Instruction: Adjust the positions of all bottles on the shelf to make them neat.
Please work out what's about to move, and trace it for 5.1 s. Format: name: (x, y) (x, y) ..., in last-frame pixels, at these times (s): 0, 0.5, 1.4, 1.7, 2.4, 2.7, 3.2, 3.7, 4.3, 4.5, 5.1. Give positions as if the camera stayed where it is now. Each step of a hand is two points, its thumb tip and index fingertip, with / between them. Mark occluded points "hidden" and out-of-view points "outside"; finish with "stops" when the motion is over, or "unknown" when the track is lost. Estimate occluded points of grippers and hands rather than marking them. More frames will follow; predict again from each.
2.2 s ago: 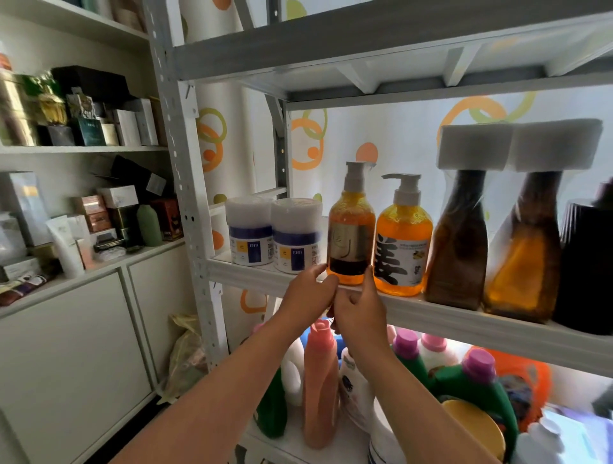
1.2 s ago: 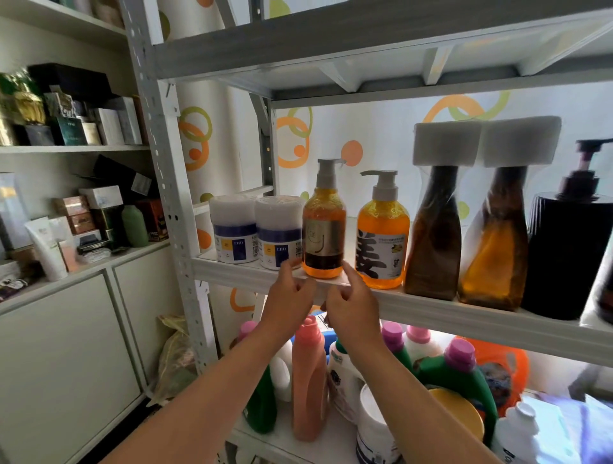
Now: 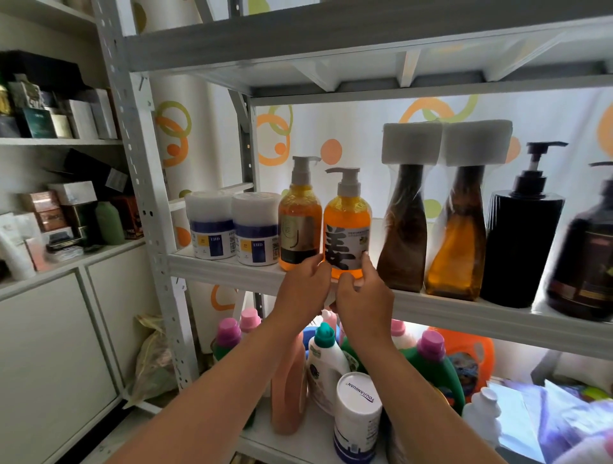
dark pump bottle with brown label: (584, 260) (584, 260) (584, 260) (584, 260) (584, 260) (584, 260) (584, 260) (584, 260) (595, 257) (594, 255) (598, 253)
left hand: (326, 258)/(335, 254) (324, 253)/(340, 253) (388, 253)/(404, 252) (379, 252)/(390, 245) (446, 259)/(446, 255) (449, 267)/(455, 267) (508, 275)/(504, 253) (521, 278)/(497, 255) (595, 291)/(591, 274) (609, 291)/outside (606, 295)/outside
right hand: (345, 268)/(361, 247) (327, 275)/(359, 249) (402, 264)/(433, 235) (396, 260)/(409, 238) (470, 270)/(474, 260) (471, 271)/(470, 263) (524, 289)/(544, 263) (520, 292)/(527, 272) outside outside outside/(606, 288)

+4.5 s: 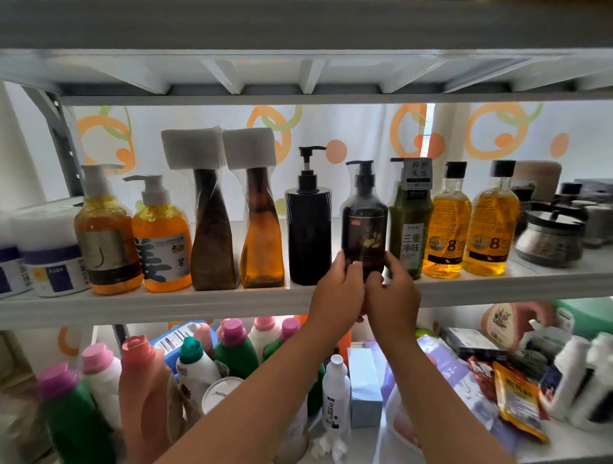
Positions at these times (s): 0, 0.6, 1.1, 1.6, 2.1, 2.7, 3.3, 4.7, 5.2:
olive green pump bottle: (410, 232) (410, 232) (410, 232) (411, 231) (412, 231) (438, 229) stops
yellow number 8 bottle with black cap: (491, 231) (491, 231) (491, 231) (491, 231) (491, 231) (486, 230) (481, 231) stops
left hand: (358, 259)/(367, 252) (357, 263)/(366, 252) (377, 273)/(376, 255) (410, 270)/(413, 259) (415, 272)/(412, 255) (475, 269)/(480, 262) (473, 282)/(480, 273) (463, 271)/(470, 282) (464, 273)/(465, 275)
right hand: (375, 272)/(376, 250) (371, 273)/(367, 256) (416, 269)/(414, 252) (412, 271)/(414, 259) (416, 272)/(416, 259) (465, 262)/(498, 251) (466, 261)/(489, 253) (463, 258)/(487, 237) (460, 256)/(485, 236)

